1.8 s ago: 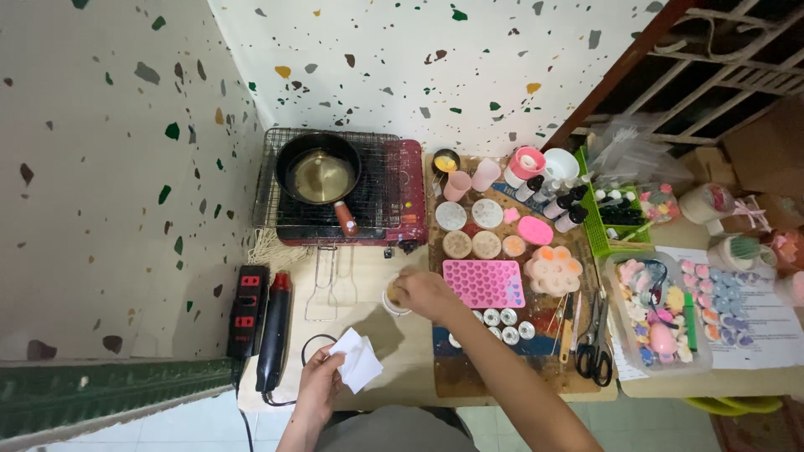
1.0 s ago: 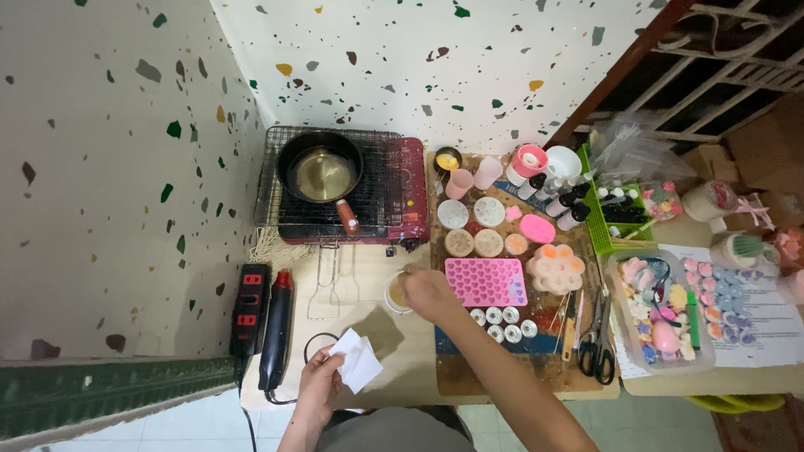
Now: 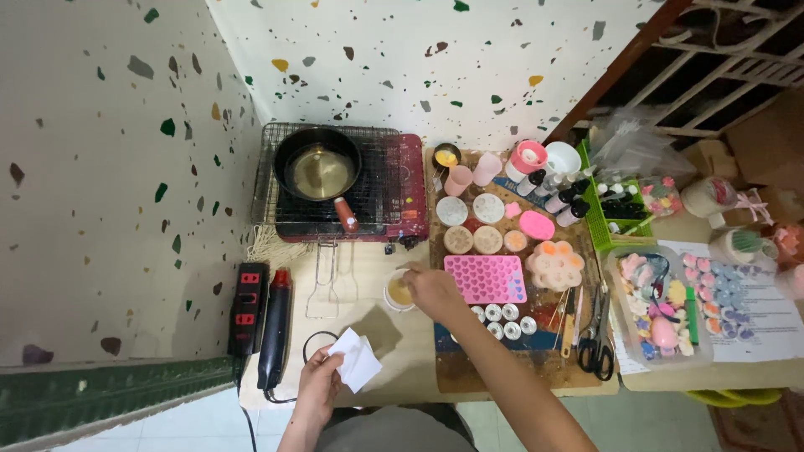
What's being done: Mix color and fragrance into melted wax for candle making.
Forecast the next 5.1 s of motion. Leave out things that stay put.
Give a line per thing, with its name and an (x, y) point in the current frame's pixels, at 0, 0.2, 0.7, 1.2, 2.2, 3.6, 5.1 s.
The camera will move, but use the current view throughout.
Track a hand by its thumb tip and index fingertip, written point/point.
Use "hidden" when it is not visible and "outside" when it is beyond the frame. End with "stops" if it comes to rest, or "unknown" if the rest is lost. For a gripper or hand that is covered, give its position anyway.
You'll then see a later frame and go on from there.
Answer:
white paper tissue: (356, 360) (356, 365) (358, 370) (356, 383) (349, 381) (351, 377) (373, 306)
long metal spoon: (406, 281) (409, 284) (412, 289) (432, 284) (425, 285) (424, 285) (450, 314)
left hand: (340, 356)/(339, 348) (341, 360)/(339, 353) (343, 365)/(340, 357) (339, 376)/(340, 371) (332, 374)/(334, 369) (335, 368)/(335, 365) (351, 304)/(358, 290)
right hand: (410, 283)/(407, 281) (414, 282)/(413, 281) (420, 282)/(420, 280) (444, 295)/(443, 288) (432, 291)/(433, 285) (443, 286)/(438, 286) (505, 325)/(490, 322)

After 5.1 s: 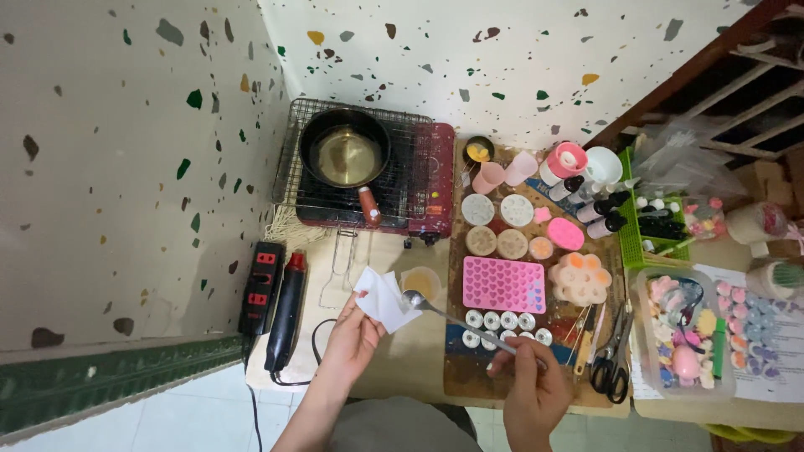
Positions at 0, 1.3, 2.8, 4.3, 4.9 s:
white paper tissue: (386, 300) (344, 349) (342, 345) (341, 338) (332, 344)
long metal spoon: (467, 326) (448, 300) (434, 296) (415, 292) (432, 282)
left hand: (363, 297)/(371, 281) (346, 344)/(339, 339) (340, 342)/(337, 334) (336, 338)/(337, 325) (326, 344)/(328, 333)
right hand: (525, 348)/(509, 342) (470, 314)/(468, 303) (444, 308)/(442, 299) (421, 290)/(419, 284) (440, 278)/(440, 275)

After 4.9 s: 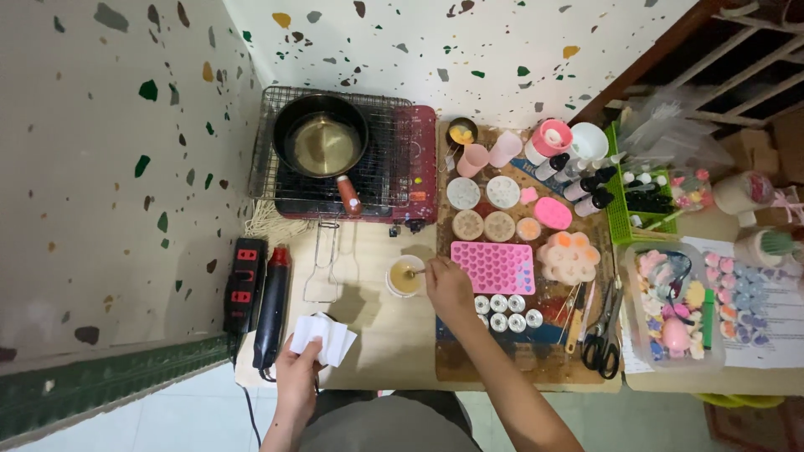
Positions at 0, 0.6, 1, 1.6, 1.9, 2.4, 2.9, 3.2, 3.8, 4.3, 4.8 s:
white paper tissue: (323, 339) (327, 340) (325, 335) (346, 327) (334, 345) (323, 374) (328, 367) (320, 366) (326, 366) (326, 371) (339, 357)
long metal spoon: (421, 271) (426, 278) (434, 305) (408, 294) hidden hidden hidden hidden hidden (428, 271) (429, 305)
left hand: (317, 339)/(319, 328) (319, 340)/(321, 329) (318, 335)/(320, 324) (335, 324)/(336, 316) (324, 348)/(325, 338) (313, 376)/(313, 369) (315, 369)/(318, 364) (308, 368)/(309, 358) (313, 369)/(314, 361) (313, 374)/(314, 366) (327, 360)/(329, 356)
right hand: (428, 267)/(429, 264) (454, 273)/(452, 272) (462, 334)/(457, 323) (416, 306)/(412, 295) (404, 274)/(400, 269) (397, 270)/(397, 267) (401, 276)/(396, 270) (403, 281)/(395, 276) (387, 277)/(386, 279) (443, 290)/(439, 278) (454, 329)/(447, 315)

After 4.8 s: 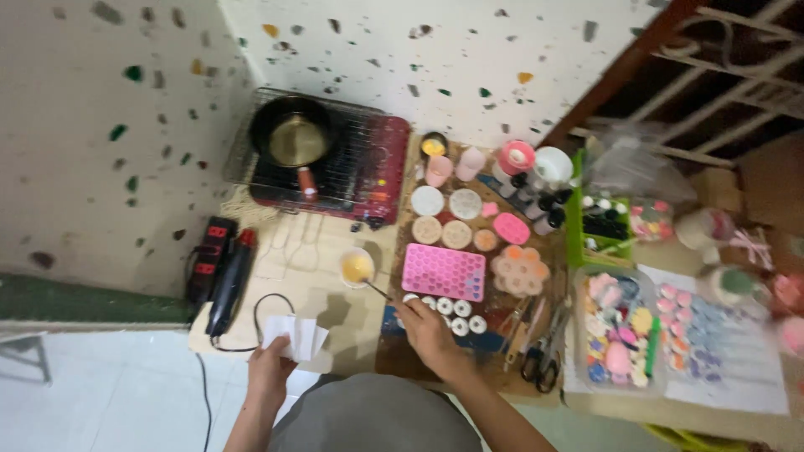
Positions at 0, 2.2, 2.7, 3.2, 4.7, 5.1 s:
white paper tissue: (295, 336) (294, 263) (294, 263) (294, 263) (294, 263) (300, 266)
long metal spoon: (381, 293) (544, 312) stops
small dark blue dye bottle: hidden hidden hidden (565, 249) (392, 262) (411, 283)
right hand: (399, 316)/(394, 302) (622, 286)/(623, 283) (601, 235)/(614, 232) (576, 257)/(580, 254) (413, 257)/(407, 269) (432, 278)/(427, 288)

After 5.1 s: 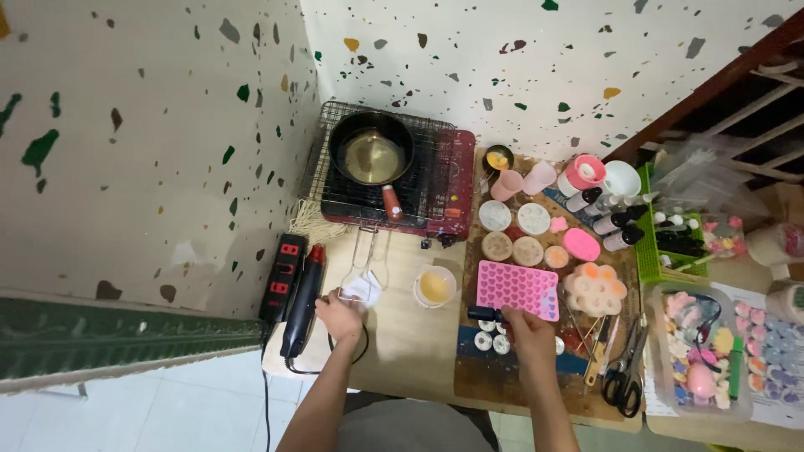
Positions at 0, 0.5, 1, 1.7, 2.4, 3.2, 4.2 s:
white paper tissue: (361, 290) (430, 315) (434, 313) (425, 294) (435, 295) (443, 310) (459, 312)
small dark blue dye bottle: (486, 314) (441, 330) (452, 320) (451, 309) (470, 305) (464, 309) (475, 307)
left hand: (354, 296)/(340, 290) (407, 318)/(406, 323) (418, 311)/(428, 304) (420, 301)/(430, 293) (417, 302)/(432, 288) (437, 324)/(437, 310) (450, 311)/(460, 295)
right hand: (510, 309)/(503, 320) (465, 327)/(459, 328) (464, 321)/(467, 312) (476, 314)/(472, 308) (500, 305)/(493, 301) (480, 306)/(473, 309) (487, 310)/(486, 297)

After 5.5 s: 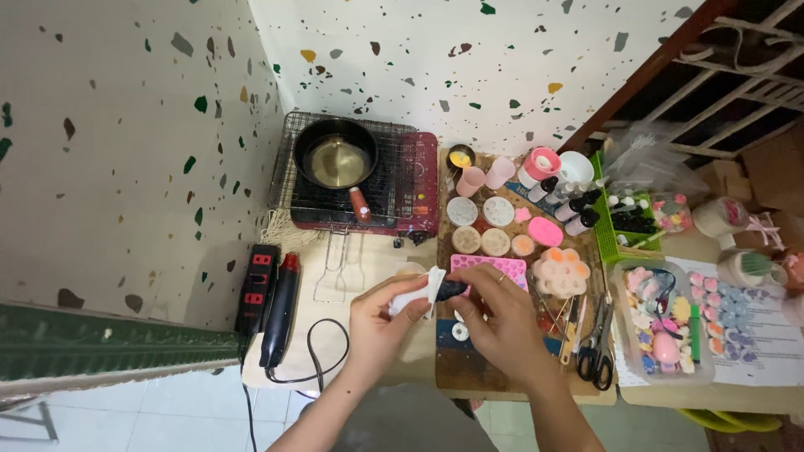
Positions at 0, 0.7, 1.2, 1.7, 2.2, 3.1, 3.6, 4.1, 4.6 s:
white paper tissue: (420, 293) (403, 276) (409, 286) (421, 292) (406, 292) (407, 275) (409, 278) (417, 276) (424, 274)
small dark blue dye bottle: (447, 290) (409, 260) (424, 278) (447, 295) (426, 310) (431, 274) (422, 273) (432, 285) (447, 270)
left hand: (426, 304)/(425, 281) (399, 287)/(422, 268) (401, 295)/(409, 269) (416, 303)/(411, 296) (395, 283)/(396, 285) (426, 288)/(425, 272) (404, 270)/(414, 269) (413, 276)/(416, 269) (414, 284)/(430, 275)
right hand: (455, 301)/(454, 276) (421, 307)/(425, 290) (434, 316)/(440, 311) (463, 306)/(465, 281) (454, 320)/(459, 294) (454, 279)/(451, 260) (427, 303)/(434, 280) (421, 299)/(439, 276) (440, 284)/(440, 271)

